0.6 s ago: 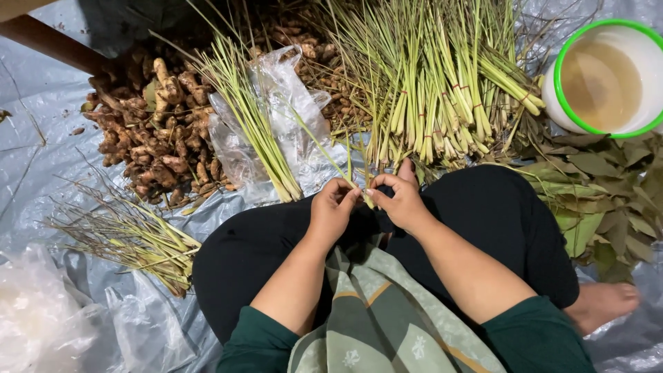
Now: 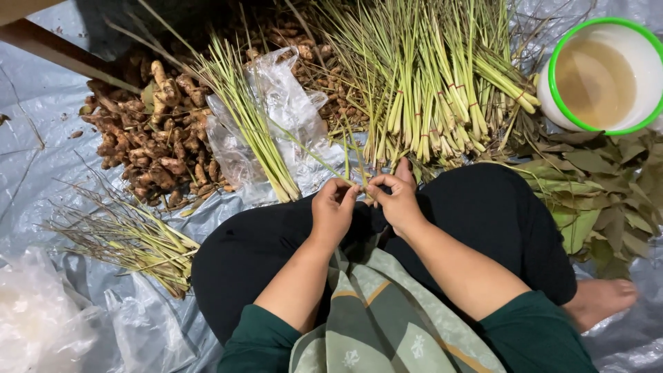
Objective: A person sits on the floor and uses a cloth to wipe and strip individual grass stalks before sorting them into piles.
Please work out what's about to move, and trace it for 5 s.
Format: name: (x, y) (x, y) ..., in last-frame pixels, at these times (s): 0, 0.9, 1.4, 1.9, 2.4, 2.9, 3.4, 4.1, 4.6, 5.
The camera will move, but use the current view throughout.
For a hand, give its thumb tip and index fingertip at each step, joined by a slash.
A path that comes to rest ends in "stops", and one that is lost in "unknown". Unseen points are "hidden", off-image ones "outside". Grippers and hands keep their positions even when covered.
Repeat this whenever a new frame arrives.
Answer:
single lemongrass stalk: (309, 151) (281, 168) (263, 149) (283, 135) (306, 138) (355, 167) (337, 136) (359, 175) (355, 176) (372, 169)
black cloth: hidden (378, 211) (388, 182) (392, 124) (327, 185) (347, 164) (341, 170) (362, 149) (355, 155) (389, 131)
left hand: (356, 188)/(352, 189) (343, 182)/(342, 182) (308, 172)/(310, 162) (315, 176)/(311, 160) (332, 187)/(319, 177) (352, 201)/(338, 189) (344, 200)/(330, 195) (348, 237)/(346, 220) (350, 216)/(350, 215) (350, 226)/(349, 226)
right hand: (367, 182)/(365, 180) (396, 171)/(397, 176) (389, 136)/(389, 137) (409, 125)/(415, 113) (324, 187)/(323, 169) (355, 158)/(361, 143) (341, 173)/(342, 171) (364, 145)/(365, 141) (359, 148)/(358, 144) (398, 121)/(395, 122)

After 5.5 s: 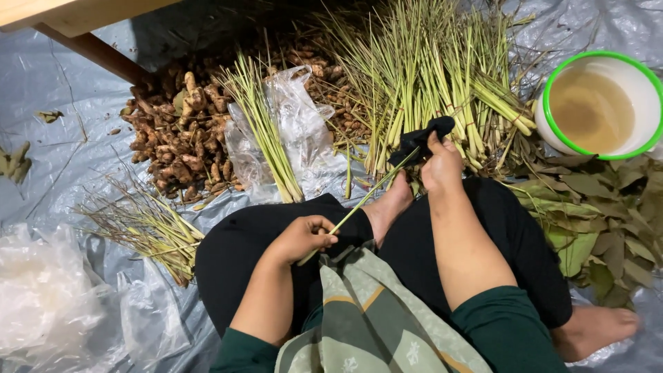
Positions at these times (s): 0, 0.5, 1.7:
single lemongrass stalk: (375, 190) (368, 196) (351, 195)
black cloth: (421, 141) (444, 139) (346, 181)
left hand: (333, 242)/(334, 234) (297, 259)/(297, 252) (347, 226)/(347, 228)
right hand: (435, 129)/(432, 130) (466, 126)/(462, 126) (352, 174)/(351, 184)

